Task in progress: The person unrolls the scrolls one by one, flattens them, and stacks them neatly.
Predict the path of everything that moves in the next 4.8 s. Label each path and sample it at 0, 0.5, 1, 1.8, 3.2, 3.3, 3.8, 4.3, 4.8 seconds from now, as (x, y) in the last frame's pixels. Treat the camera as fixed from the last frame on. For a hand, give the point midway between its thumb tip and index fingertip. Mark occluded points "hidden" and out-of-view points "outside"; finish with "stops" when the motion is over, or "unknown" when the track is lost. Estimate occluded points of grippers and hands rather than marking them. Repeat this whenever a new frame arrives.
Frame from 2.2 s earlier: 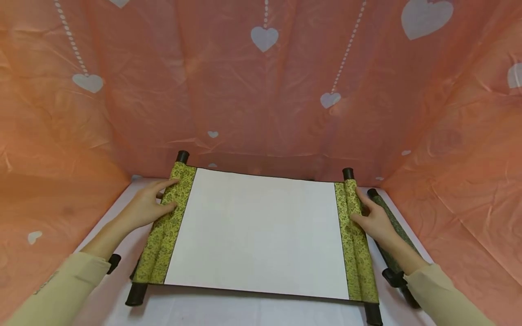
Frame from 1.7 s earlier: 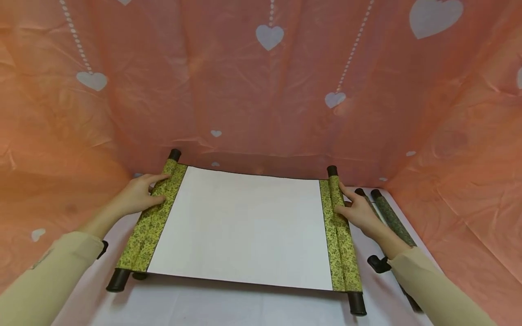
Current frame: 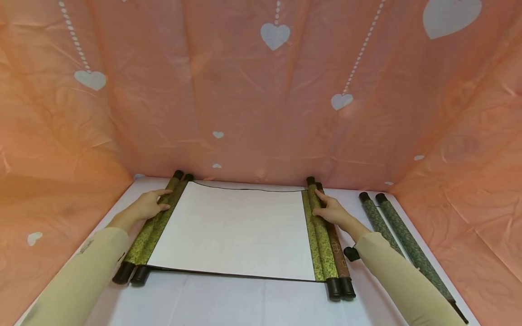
left hand: (168, 198) (165, 203) (166, 209) (217, 202) (371, 246) (377, 250) (388, 262) (388, 261) (388, 256)
right hand: (311, 199) (310, 206) (312, 213) (337, 214) (405, 241) (405, 242) (403, 246) (398, 245) (398, 243)

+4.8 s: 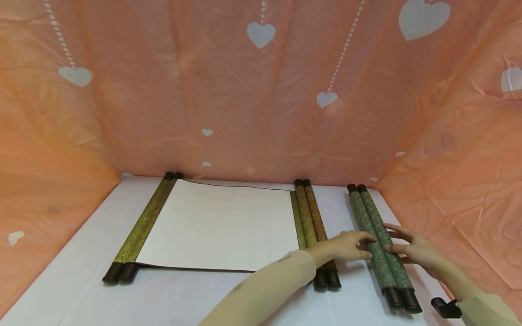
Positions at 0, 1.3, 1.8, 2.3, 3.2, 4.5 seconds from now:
dark green patterned scroll: (379, 243) (311, 203) (270, 204) (266, 213) stops
left hand: (373, 248) (302, 194) (261, 189) (255, 197) (260, 203) (250, 202)
right hand: (382, 236) (318, 202) (277, 207) (268, 213) (275, 210) (288, 204)

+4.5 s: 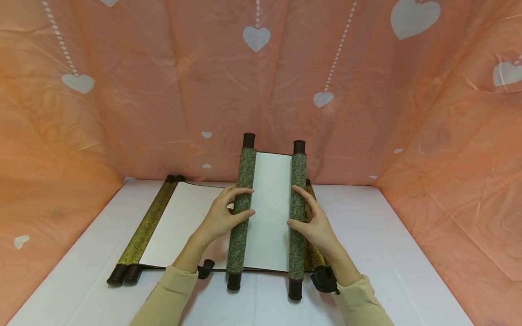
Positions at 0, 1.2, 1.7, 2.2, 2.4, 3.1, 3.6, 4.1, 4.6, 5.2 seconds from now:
left hand: (250, 202) (243, 196) (236, 195) (232, 194) (234, 195) (222, 192) (223, 193) (214, 192) (207, 189) (205, 183)
right hand: (288, 203) (298, 199) (306, 197) (310, 197) (308, 197) (317, 196) (315, 197) (324, 195) (333, 192) (333, 189)

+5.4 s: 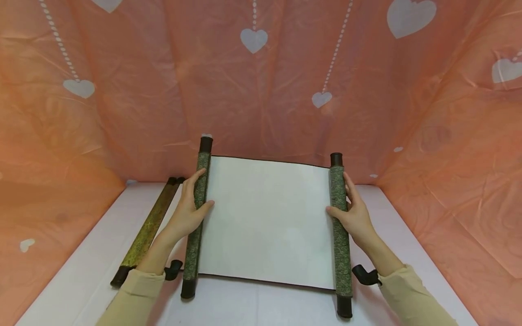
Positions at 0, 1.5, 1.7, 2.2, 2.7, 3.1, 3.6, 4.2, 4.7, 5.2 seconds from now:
dark green patterned scroll: (269, 221) (268, 228) (269, 227) (270, 229) (270, 231) (270, 231) (268, 231) (267, 232) (266, 235) (258, 236)
left hand: (205, 184) (192, 192) (192, 192) (185, 192) (180, 196) (180, 197) (175, 195) (177, 198) (175, 199) (163, 192)
right hand: (334, 189) (338, 192) (342, 190) (348, 191) (349, 194) (347, 193) (355, 190) (355, 191) (354, 193) (348, 194)

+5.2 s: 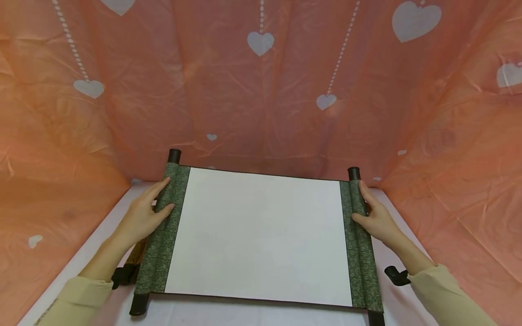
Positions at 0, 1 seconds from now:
dark green patterned scroll: (262, 236) (234, 230)
left hand: (169, 191) (158, 187)
right hand: (352, 196) (313, 193)

